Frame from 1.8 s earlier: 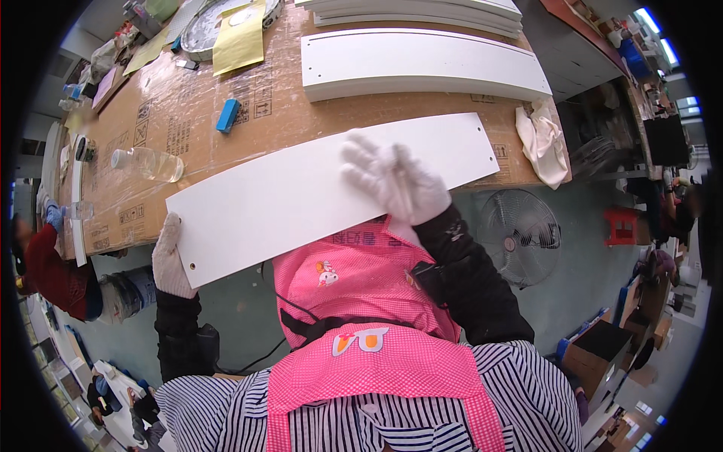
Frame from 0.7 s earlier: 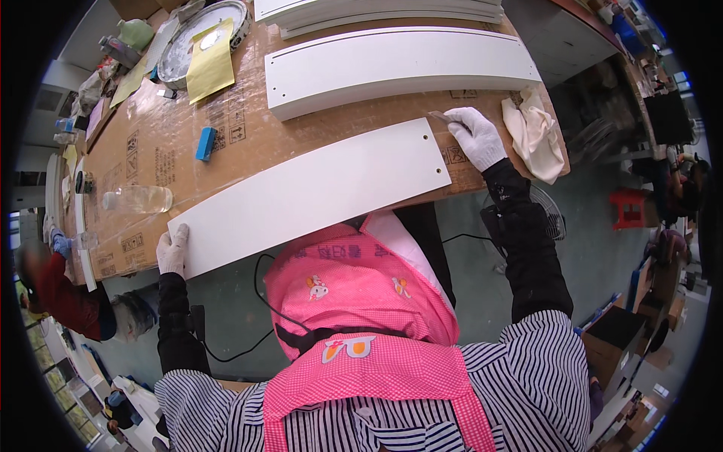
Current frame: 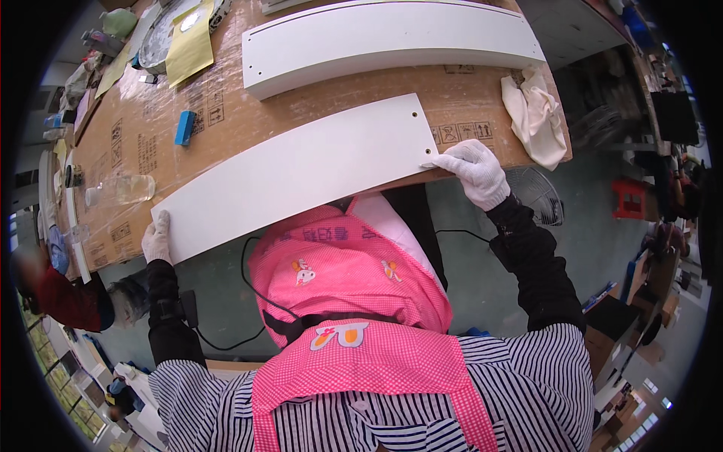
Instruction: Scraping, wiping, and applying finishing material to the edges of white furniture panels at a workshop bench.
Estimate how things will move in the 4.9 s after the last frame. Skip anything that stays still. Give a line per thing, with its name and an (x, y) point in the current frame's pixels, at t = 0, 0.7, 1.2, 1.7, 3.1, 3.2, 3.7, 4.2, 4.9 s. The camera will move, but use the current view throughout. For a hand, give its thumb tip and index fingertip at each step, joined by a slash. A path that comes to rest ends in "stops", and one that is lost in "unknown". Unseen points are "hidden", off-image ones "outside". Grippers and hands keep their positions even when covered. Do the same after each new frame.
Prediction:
white furniture panel: (303, 167) (323, 181) (322, 184) (281, 205) (300, 188) (303, 186) (290, 194) (304, 183) (331, 167)
metal scraper blade with white handle: (435, 165) (446, 85) (249, 185) (217, 207) (446, 124) (425, 135) (252, 255) (270, 211) (513, 102)
left hand: (163, 211)/(166, 217) (205, 236)/(208, 242) (224, 228)/(219, 232) (202, 257)/(230, 224) (222, 238)/(247, 216) (223, 237)/(249, 215) (228, 238)/(244, 214) (209, 247)/(245, 222) (223, 239)/(238, 229)
right hand: (452, 169)/(434, 159) (436, 109)/(438, 85) (258, 209)/(242, 183) (219, 209)/(205, 199) (448, 131)/(442, 106) (432, 148)/(424, 125) (272, 263)/(244, 253) (277, 221)/(264, 203) (510, 98)/(512, 81)

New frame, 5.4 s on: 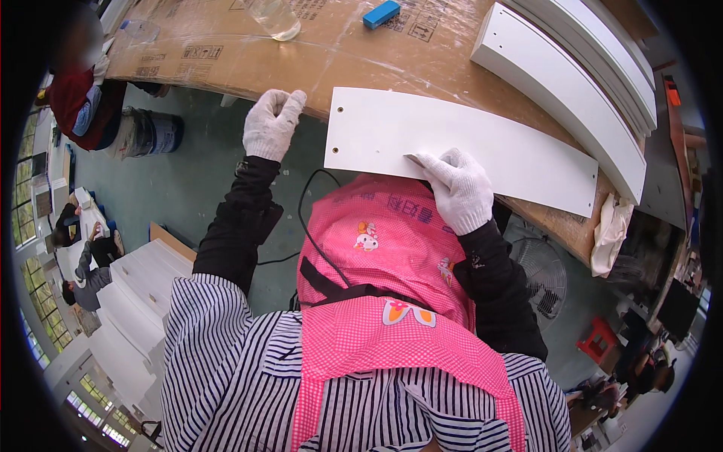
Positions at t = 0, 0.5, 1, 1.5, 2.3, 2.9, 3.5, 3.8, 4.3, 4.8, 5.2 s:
white furniture panel: (469, 145) (465, 140) (467, 143) (465, 146) (453, 142) stops
metal scraper blade with white handle: (418, 162) (422, 167) (418, 162) (470, 128) (357, 113) stops
left hand: (302, 95)/(295, 106) (337, 94)/(326, 95) (331, 68)/(323, 69) (331, 68)/(324, 67) (337, 67)/(329, 65) stops
right hand: (430, 175)/(420, 157) (433, 179)/(423, 163) (440, 170)/(432, 149) (468, 133)/(474, 117) (360, 127)/(351, 110) (364, 117)/(351, 98) stops

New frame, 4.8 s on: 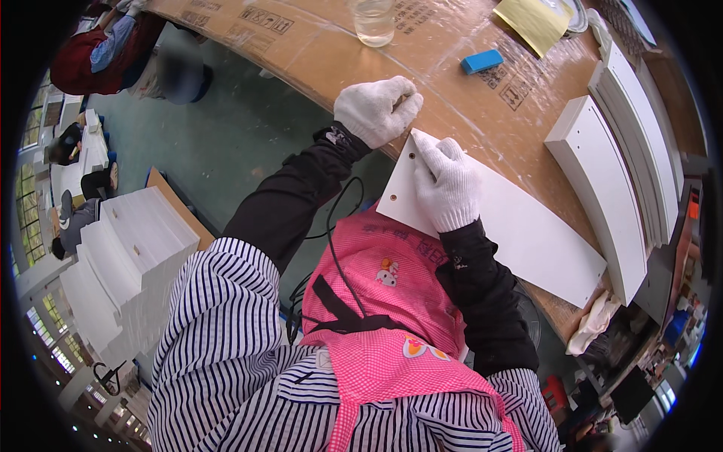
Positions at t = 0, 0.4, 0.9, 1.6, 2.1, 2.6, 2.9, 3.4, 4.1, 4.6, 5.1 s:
metal scraper blade with white handle: (425, 159) (426, 159) (426, 159) (430, 160) (430, 159) (428, 158) (428, 158) (430, 157) (561, 249) (521, 183) (497, 172)
left hand: (419, 98)/(410, 95) (418, 99)/(410, 92) (418, 99)/(409, 95) (418, 99)/(410, 92) (416, 98)/(409, 93) (416, 99)/(409, 96) (417, 99)/(409, 94) (417, 98)/(408, 94) (502, 260)/(525, 217) (255, 220)/(259, 227) (251, 176)/(267, 183)
right hand: (422, 163)/(418, 137) (422, 162)/(418, 135) (421, 162)/(417, 136) (426, 165)/(422, 137) (425, 164)/(421, 137) (424, 163)/(420, 137) (423, 162)/(419, 137) (423, 162)/(418, 136) (579, 242)/(581, 217) (532, 181)/(527, 155) (512, 146)/(495, 122)

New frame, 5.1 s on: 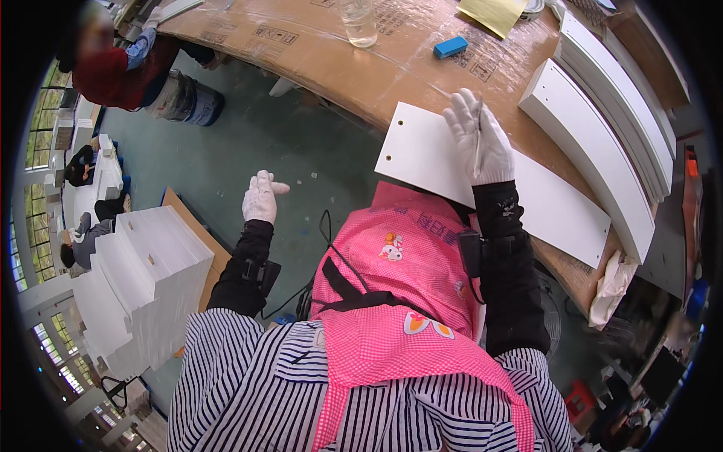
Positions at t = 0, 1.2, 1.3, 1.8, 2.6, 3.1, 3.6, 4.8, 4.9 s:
white furniture panel: (499, 181) (438, 186) (435, 184) (464, 191) (494, 142) (497, 161) (503, 173) (497, 186) (496, 191)
metal scraper blade with white handle: (479, 136) (495, 180) (527, 188) (577, 223) (641, 92) (618, 280) (586, 274) (399, 128) (484, 180)
left hand: (264, 171)/(279, 182) (296, 143)/(312, 153) (293, 144)/(307, 155) (297, 129)/(302, 131) (331, 48)/(304, 34) (340, 49)/(341, 33) (302, 53)/(410, 53) (352, 58)/(436, 51) (355, 58)/(426, 50)
right hand: (486, 108)/(469, 94) (486, 158)/(466, 142) (528, 173)/(513, 159) (593, 216)/(583, 212) (663, 150)/(607, 96) (636, 269)/(632, 273) (639, 226)/(631, 248) (450, 74)/(428, 59) (527, 151)/(512, 149)

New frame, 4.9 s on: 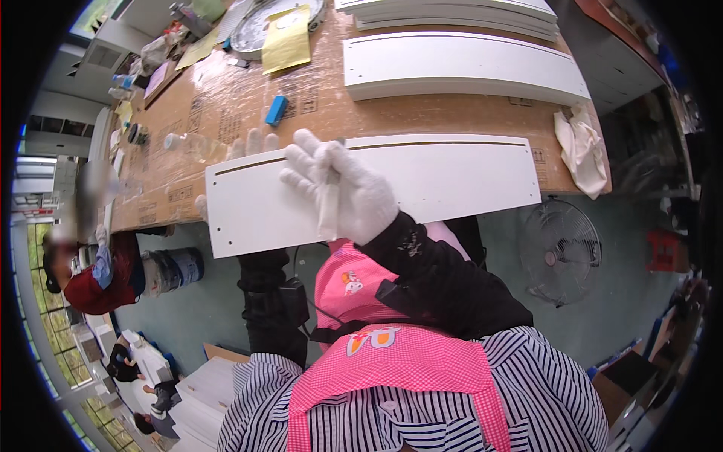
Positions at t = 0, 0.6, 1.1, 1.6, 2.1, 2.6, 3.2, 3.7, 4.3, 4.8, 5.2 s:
white furniture panel: (378, 184) (377, 200) (417, 152) (399, 182) (398, 181) (369, 203) (351, 207) (363, 200) (354, 198) (320, 185) (319, 197)
metal scraper blade with white handle: (330, 198) (539, 156) (231, 225) (566, 119) (537, 140) (547, 206) (467, 243) (409, 192) (327, 128) stops
blue wax block: (276, 110) (276, 110) (276, 110) (276, 110) (276, 110) (276, 110) (276, 110) (276, 110) (275, 91) (317, 201) (318, 290)
left hand: (201, 199)/(244, 144) (221, 243)/(234, 217) (244, 246)/(241, 198) (259, 264)/(254, 227) (247, 271)/(249, 239) (265, 259)/(268, 236) (263, 255)/(268, 231) (237, 244)/(276, 224) (249, 252)/(293, 223) (253, 223)/(291, 193) (256, 225)/(285, 198)
right hand: (345, 145)/(329, 158) (548, 122)/(540, 122) (168, 114)/(157, 177) (573, 91)/(567, 96) (546, 112)/(537, 117) (558, 173)/(547, 176) (454, 198)/(438, 205) (337, 121)/(347, 118) (272, 86)/(273, 98) (311, 223)/(298, 195) (326, 298)/(285, 277)

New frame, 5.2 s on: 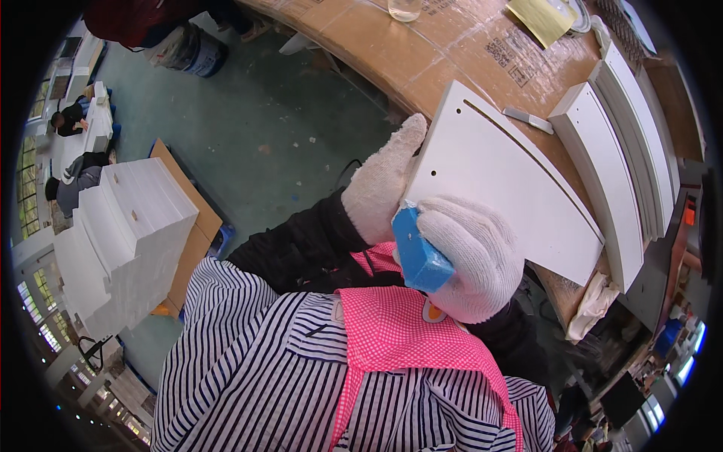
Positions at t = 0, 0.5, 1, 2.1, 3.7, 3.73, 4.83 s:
white furniture panel: (508, 183) (514, 190) (513, 189) (518, 193) (524, 199) (522, 196) (523, 180)
blue wax block: (420, 251) (431, 252) (432, 250) (463, 252) (513, 254) (496, 248) (441, 242)
left hand: (410, 118)/(466, 133) (411, 118)/(471, 146) (410, 115)/(478, 146) (408, 119)/(473, 141) (395, 114)/(475, 139) (393, 117)/(473, 139) (411, 121)/(498, 174)
right hand: (415, 262)/(418, 219) (425, 263)/(438, 225) (424, 262)/(441, 229) (438, 257)/(458, 225) (483, 266)/(516, 236) (465, 264)/(496, 228) (429, 244)/(428, 215)

